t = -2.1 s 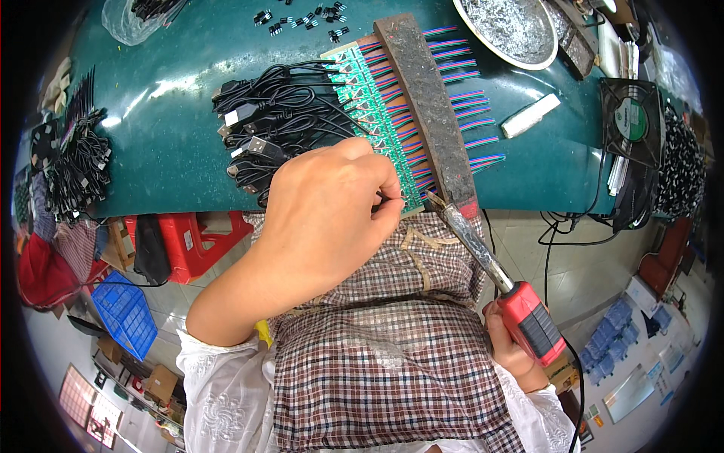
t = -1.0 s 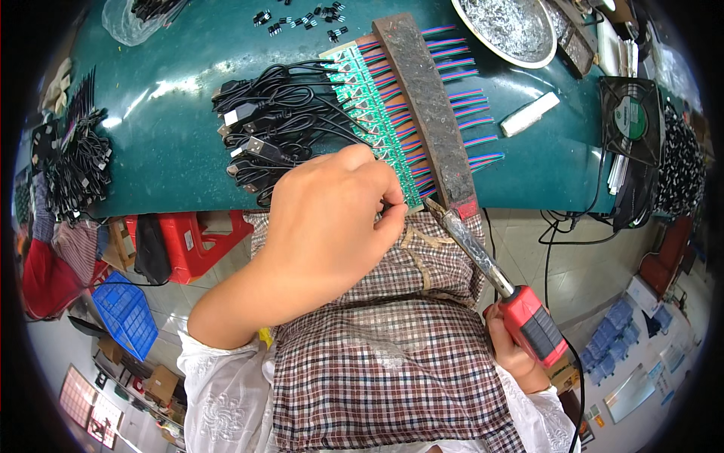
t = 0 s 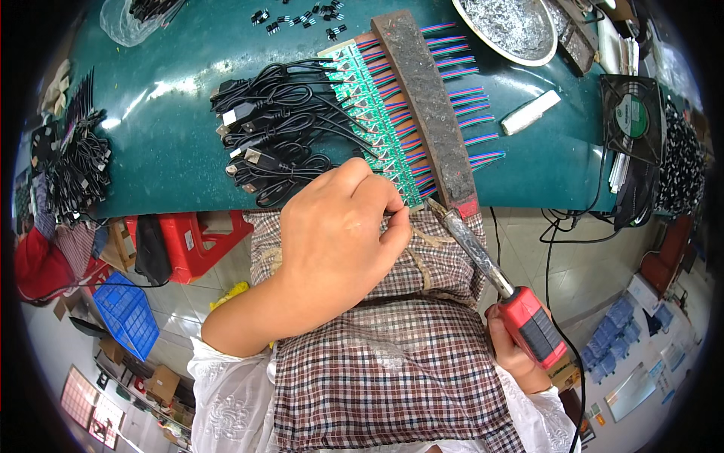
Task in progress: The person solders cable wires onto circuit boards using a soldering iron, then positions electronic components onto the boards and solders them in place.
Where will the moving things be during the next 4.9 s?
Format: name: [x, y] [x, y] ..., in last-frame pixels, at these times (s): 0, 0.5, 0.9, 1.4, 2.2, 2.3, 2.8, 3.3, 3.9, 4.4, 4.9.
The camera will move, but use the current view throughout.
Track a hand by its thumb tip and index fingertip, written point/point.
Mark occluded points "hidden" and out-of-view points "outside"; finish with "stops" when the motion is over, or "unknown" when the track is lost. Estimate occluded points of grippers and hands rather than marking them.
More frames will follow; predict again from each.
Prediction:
red soldering gun: [519, 306] [506, 305] [547, 301] [607, 168] [468, 70] [451, 63] [606, 184] [621, 197] [604, 192] [614, 208] [637, 210]
dark metal bar: [428, 108] [428, 108] [428, 108] [428, 108] [420, 99] [414, 76] [502, 133] [526, 142] [508, 158] [523, 172] [524, 148]
green circuit board with black USB cables: [371, 121] [372, 120] [373, 121] [374, 123] [374, 123] [373, 125] [368, 141] [47, 142] [63, 130] [74, 123] [74, 123]
green circuit board with colored wires: hidden hidden hidden outside outside outside outside outside outside outside [380, 124]
left hand: [390, 208]/[384, 208] [391, 209]/[383, 208] [390, 210]/[382, 211] [390, 214]/[382, 211] [347, 157]/[337, 117] [339, 111]/[317, 61] [364, 133]/[313, 89] unknown
right hand: [482, 318]/[497, 308] [480, 318]/[492, 308] [502, 307]/[513, 301] [564, 186]/[580, 172] [425, 145]/[493, 94] [419, 139]/[483, 91] [479, 163]/[540, 150] [513, 171]/[568, 166] [492, 179]/[555, 170] [502, 190]/[564, 183] [498, 195]/[568, 178]

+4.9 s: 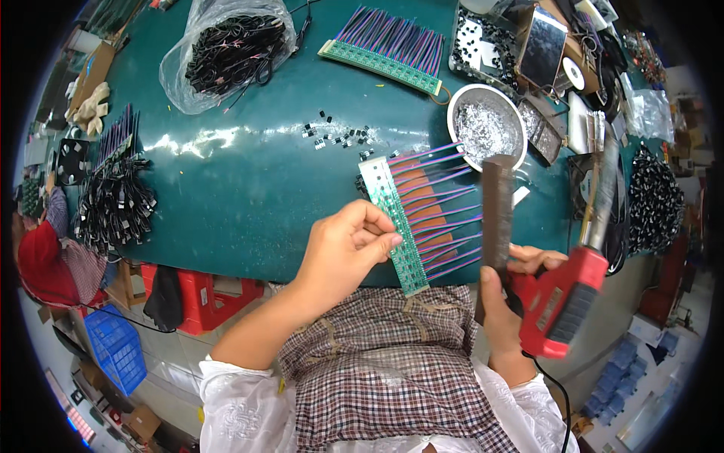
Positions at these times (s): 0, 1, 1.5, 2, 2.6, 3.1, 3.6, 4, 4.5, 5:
red soldering gun: [585, 267] [447, 191] [495, 195] [652, 150] [509, 203] [479, 222] [495, 258] [486, 269] [486, 262] [499, 267]
dark metal bar: [496, 238] [424, 188] [435, 213] stops
small black three-pin component: hidden hidden hidden hidden hidden [346, 178] [355, 176] [360, 182] stops
left hand: [396, 236]/[387, 226] [386, 231]/[371, 228] [334, 126]/[333, 115] [333, 130]/[333, 128] [318, 169]/[317, 163] [336, 185]/[335, 178] [347, 186]/[347, 179] [352, 192]/[352, 183] stops
right hand: [477, 273]/[528, 255] [418, 228]/[458, 207] [444, 239]/[494, 215] [597, 199]/[643, 176] [471, 262]/[504, 228] [440, 284]/[458, 256] [455, 322]/[457, 298] [453, 311]/[452, 289] [453, 309]/[453, 289] [464, 310]/[463, 292]

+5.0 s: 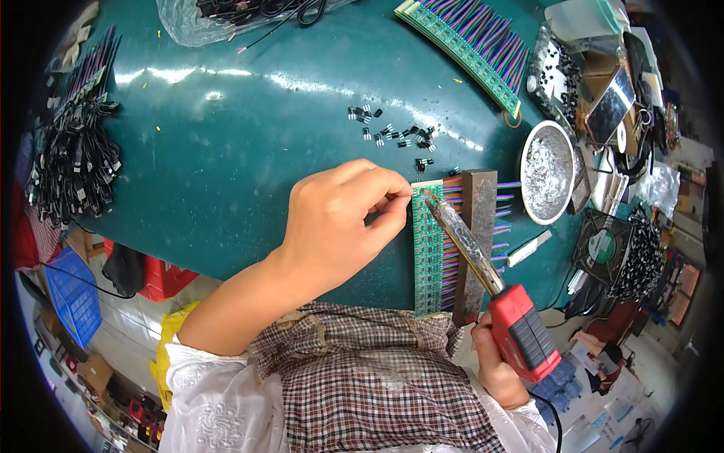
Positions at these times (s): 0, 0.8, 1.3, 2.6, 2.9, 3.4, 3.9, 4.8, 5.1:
red soldering gun: [511, 306] [511, 311] [513, 308] [528, 309] [526, 315] [518, 320] [505, 316] stops

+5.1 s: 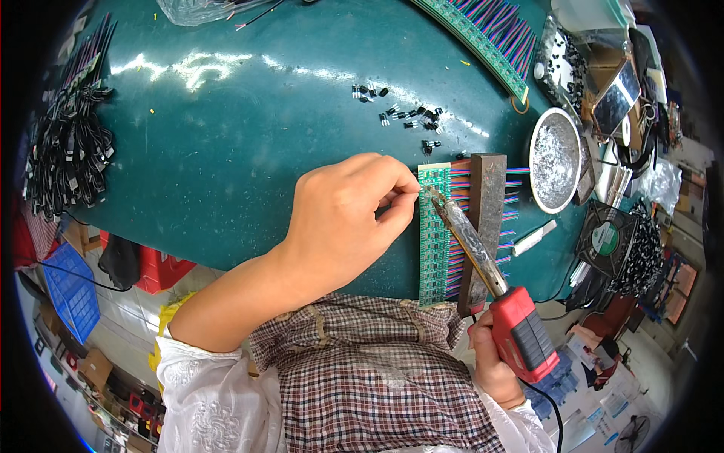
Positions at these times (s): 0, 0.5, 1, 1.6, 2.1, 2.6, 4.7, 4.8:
left hand: [400, 192]/[402, 186] [400, 192]/[403, 186] [396, 185]/[399, 177] [372, 139]/[371, 136] [394, 205]/[400, 202] [399, 205]/[403, 200] stops

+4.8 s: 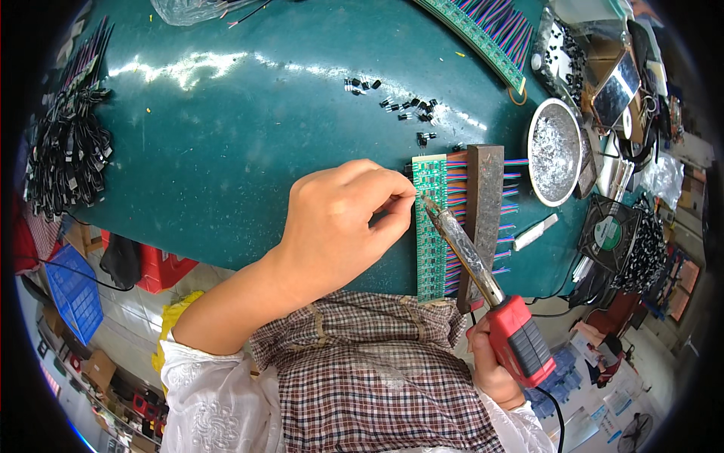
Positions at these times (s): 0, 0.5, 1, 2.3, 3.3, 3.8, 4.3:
red soldering gun: [509, 315] [512, 312] [526, 312] [500, 321] [497, 322] [496, 324] [506, 325]
left hand: [393, 196]/[399, 190] [393, 197]/[398, 191] [371, 154]/[371, 147] [393, 209]/[399, 204] [394, 208]/[400, 203] unknown

